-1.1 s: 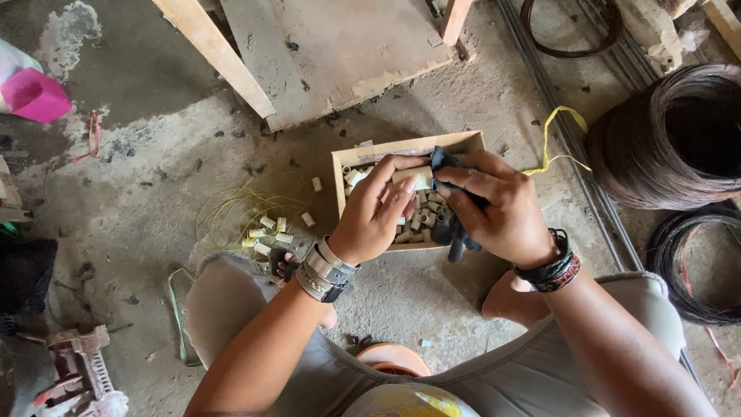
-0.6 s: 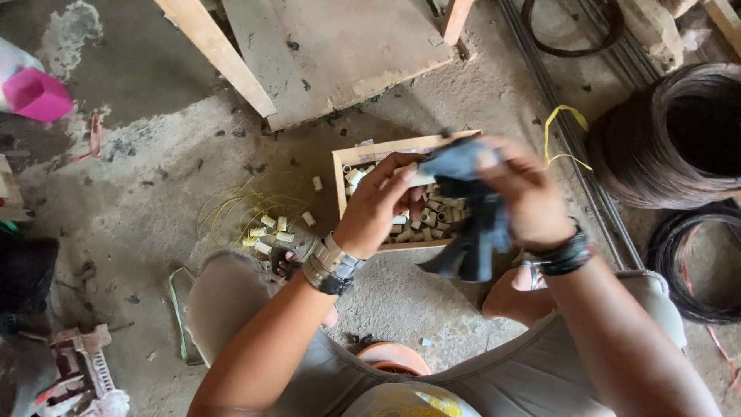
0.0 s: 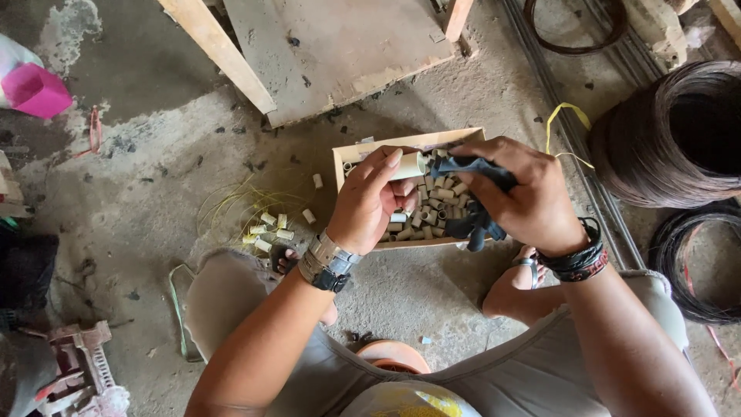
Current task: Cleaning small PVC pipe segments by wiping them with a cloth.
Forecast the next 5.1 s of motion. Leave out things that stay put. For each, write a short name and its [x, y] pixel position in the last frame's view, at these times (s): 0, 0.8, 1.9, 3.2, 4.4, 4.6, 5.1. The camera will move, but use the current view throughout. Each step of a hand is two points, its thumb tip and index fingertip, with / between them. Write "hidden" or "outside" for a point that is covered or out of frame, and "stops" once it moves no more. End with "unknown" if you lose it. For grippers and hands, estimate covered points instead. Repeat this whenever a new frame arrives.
short cream PVC pipe segment: [406, 166] [416, 177] [418, 174] [413, 165] [422, 176] [424, 181] [428, 175]
dark blue-gray cloth: [477, 191] [469, 198] [466, 205] [452, 203] [463, 178] [467, 189] [483, 185]
left hand: [397, 156]/[414, 157] [417, 175]/[423, 170] [425, 185]/[419, 169] [421, 185]/[424, 165] [431, 192]/[426, 159] [425, 194]/[429, 165] [432, 186]/[428, 167]
right hand: [465, 175]/[459, 158] [446, 185]/[444, 166] [449, 190]/[459, 168] [446, 187]/[449, 179] [484, 176]/[451, 173] [478, 183]/[454, 159] [508, 146]/[496, 127]

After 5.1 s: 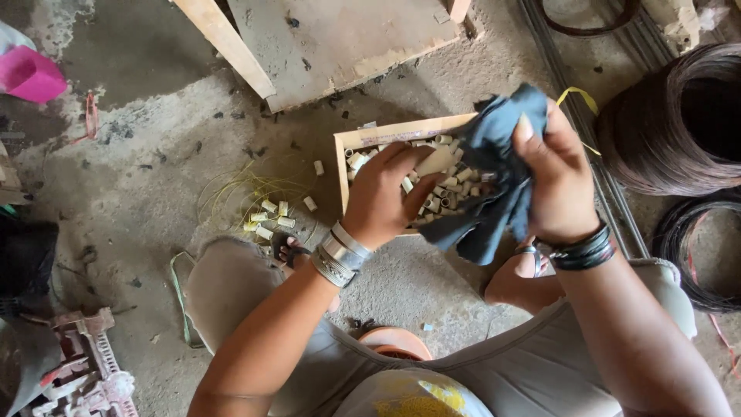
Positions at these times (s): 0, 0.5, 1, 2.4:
short cream PVC pipe segment: [435, 161] [441, 171] [447, 182] hidden
dark blue-gray cloth: [493, 171] [447, 169] [468, 172] [446, 172]
left hand: [439, 172]/[436, 152] [434, 186]/[448, 180] [439, 184]/[449, 143] [429, 167]/[444, 157]
right hand: [520, 130]/[509, 109] [444, 176]/[432, 154] [481, 148]/[463, 126] [471, 152]/[454, 137]

